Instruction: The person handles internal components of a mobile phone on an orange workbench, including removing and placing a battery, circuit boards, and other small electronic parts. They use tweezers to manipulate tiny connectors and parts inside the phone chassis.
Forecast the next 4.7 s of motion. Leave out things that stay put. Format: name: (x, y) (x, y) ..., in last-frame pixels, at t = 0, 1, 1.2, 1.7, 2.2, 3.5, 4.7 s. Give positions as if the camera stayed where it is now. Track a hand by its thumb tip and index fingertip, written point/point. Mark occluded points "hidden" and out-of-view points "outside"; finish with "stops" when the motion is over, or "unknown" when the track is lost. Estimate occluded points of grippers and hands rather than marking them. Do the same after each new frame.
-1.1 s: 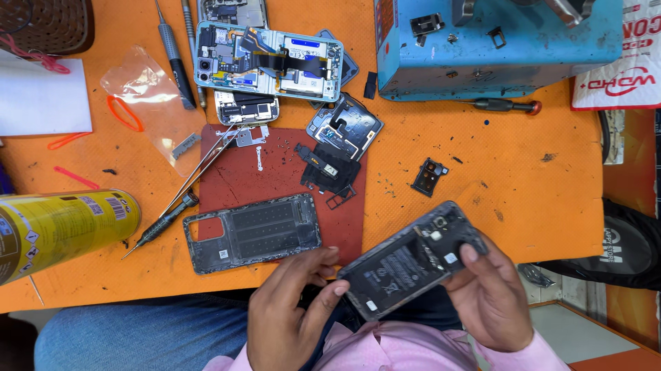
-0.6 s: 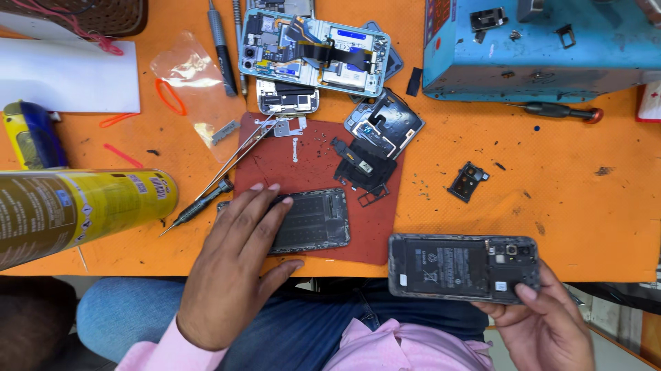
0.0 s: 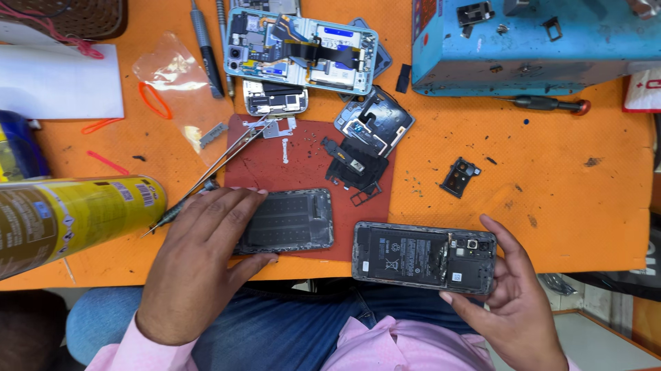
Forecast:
black phone with exposed battery: (424, 259) (390, 248) (393, 248) (391, 248) (429, 239) (429, 239) (430, 233)
small black camera cover: (461, 177) (461, 177) (461, 177) (461, 177) (461, 177) (482, 234) (458, 257)
left hand: (270, 256)/(258, 190) (350, 282)/(348, 241) (354, 280)/(354, 242) (335, 276)/(323, 226) (337, 276)/(323, 223) (368, 281)/(356, 235) (411, 292)/(411, 264)
right hand: (450, 295)/(486, 219) (431, 287)/(456, 208) (433, 286)/(459, 214) (390, 283)/(404, 215) (434, 275)/(452, 201) (474, 243)/(512, 215) (443, 270)/(482, 237)

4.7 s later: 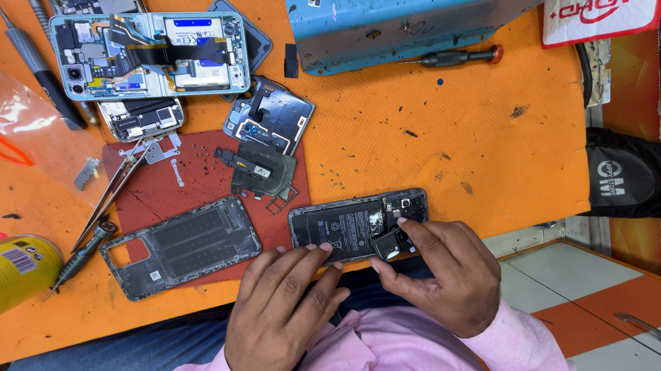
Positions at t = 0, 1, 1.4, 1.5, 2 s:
small black camera cover: (395, 243) (406, 208) stops
left hand: (345, 295)/(336, 267) (393, 237)/(392, 203) (397, 233)/(396, 202) (396, 234)/(396, 201) (392, 235)/(396, 199)
right hand: (380, 262)/(409, 221) (396, 231)/(431, 184) (419, 220)/(426, 190) stops

